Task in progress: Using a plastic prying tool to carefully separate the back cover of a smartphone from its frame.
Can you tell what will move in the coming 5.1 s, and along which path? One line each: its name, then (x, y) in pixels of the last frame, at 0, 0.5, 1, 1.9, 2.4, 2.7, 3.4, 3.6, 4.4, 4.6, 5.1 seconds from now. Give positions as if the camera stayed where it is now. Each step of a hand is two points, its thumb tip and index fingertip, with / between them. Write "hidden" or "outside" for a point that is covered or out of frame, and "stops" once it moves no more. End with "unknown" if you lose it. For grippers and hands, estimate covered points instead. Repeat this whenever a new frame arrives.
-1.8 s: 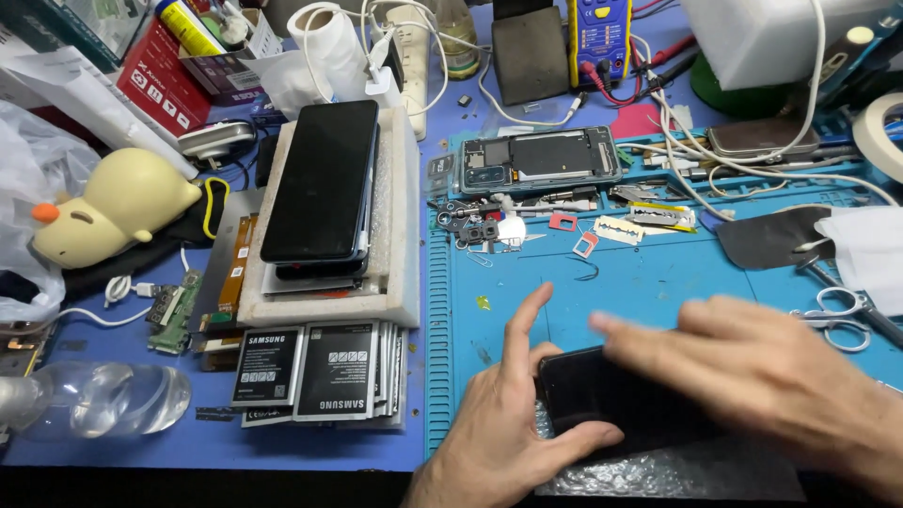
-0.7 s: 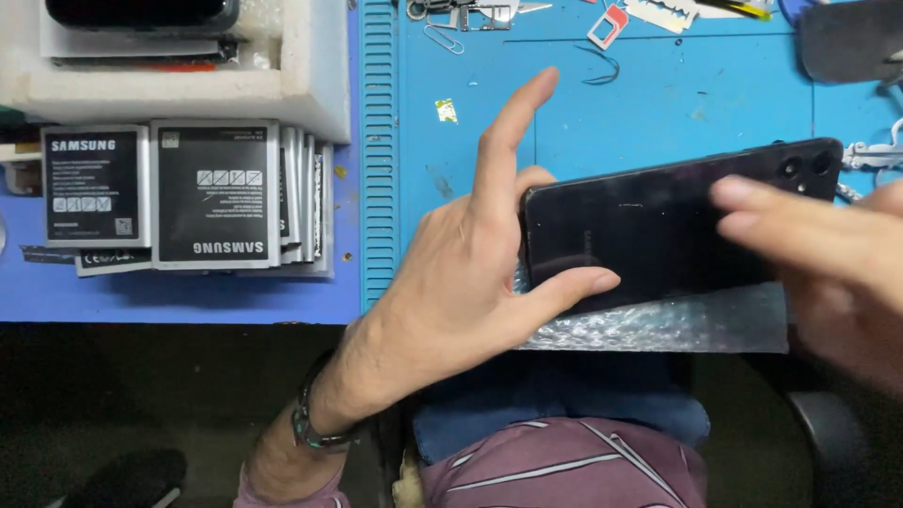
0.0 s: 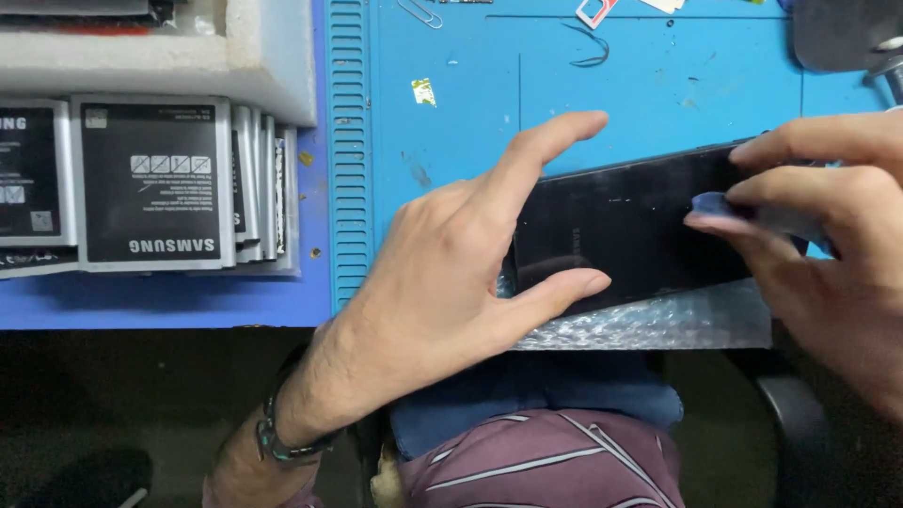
black Samsung smartphone: (663, 226) (664, 222) (667, 227) (705, 237) (706, 246) (711, 238) (710, 248) (712, 246) (717, 240) (708, 237) (654, 238)
thin translucent blue plastic piece: (748, 214) (711, 167) (700, 167) hidden hidden hidden hidden hidden (737, 198) (737, 196) (687, 220)
left hand: (600, 283)/(590, 128) (608, 287)/(583, 113) (611, 288)/(571, 90) (634, 304)/(584, 63) (643, 307)/(589, 67) (641, 306)/(591, 64) (645, 314)/(594, 73) (645, 315)/(594, 73) (638, 310)/(597, 73) (635, 311)/(593, 70) (604, 302)/(553, 95)
right hand: (703, 225)/(755, 174) (755, 203)/(760, 158) (663, 224)/(719, 188) (805, 201)/(755, 175) (701, 234)/(735, 174) (723, 238)/(725, 183) (762, 224)/(730, 173) (785, 239)/(731, 171) (738, 246)/(745, 211) (740, 238)/(744, 202) (684, 245)/(693, 223)

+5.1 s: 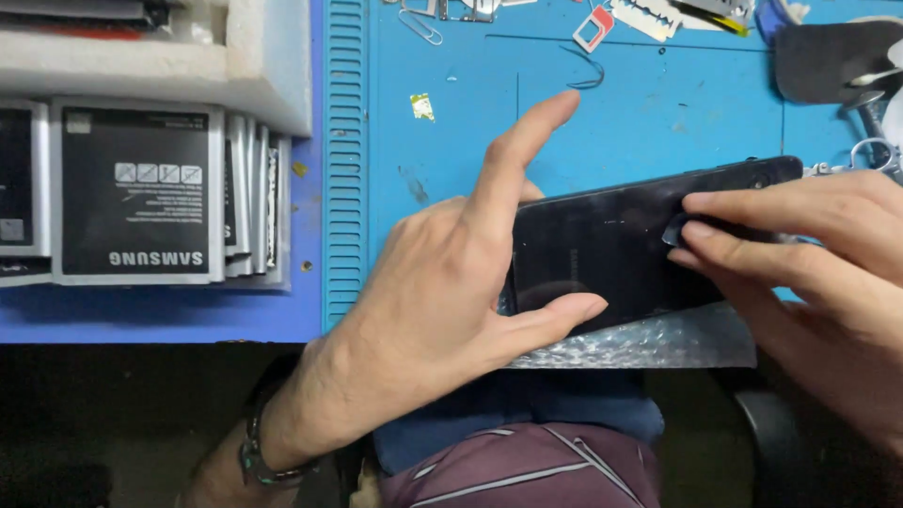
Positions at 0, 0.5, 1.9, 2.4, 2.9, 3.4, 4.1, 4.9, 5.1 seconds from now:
black Samsung smartphone: (655, 247) (643, 249) (622, 254) (617, 254) (616, 255) (611, 254) (613, 255) (614, 255) (629, 250)
thin translucent blue plastic piece: (683, 231) (690, 228) (629, 224) (627, 225) (632, 226) (637, 220) (636, 222) (696, 159) (692, 151)
left hand: (602, 310)/(561, 104) (598, 310)/(553, 109) (593, 306)/(545, 109) stops
right hand: (679, 256)/(689, 234) (697, 251)/(699, 235) (654, 248)/(658, 234) (638, 242)/(641, 226) (643, 236)/(643, 223) (646, 228)/(645, 220) (645, 234)/(646, 223) (708, 191)/(706, 171) unknown

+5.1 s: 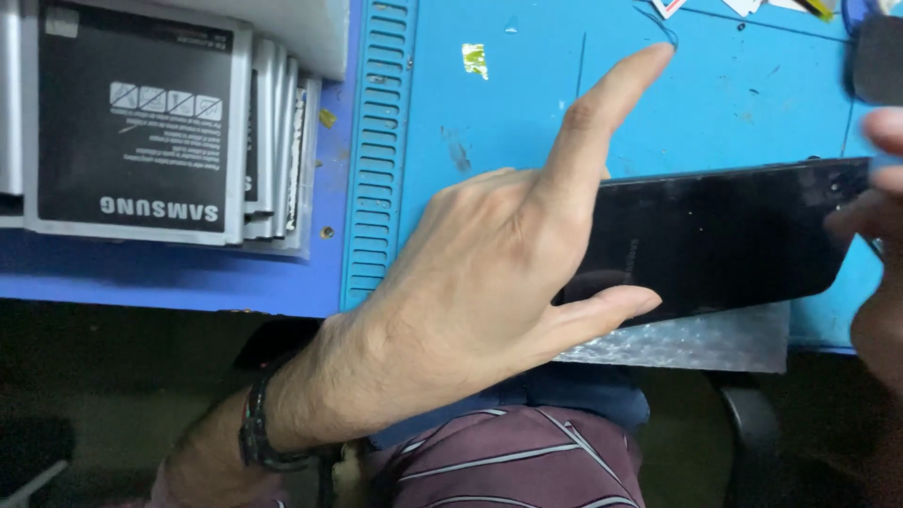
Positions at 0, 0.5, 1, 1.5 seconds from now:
black Samsung smartphone: (705, 244) (758, 250) (797, 246) (852, 247)
thin translucent blue plastic piece: (766, 141) (774, 116) (890, 122) outside
left hand: (654, 301)/(639, 71) (678, 303)/(678, 58) (695, 305)/(689, 71) (746, 303)/(734, 46)

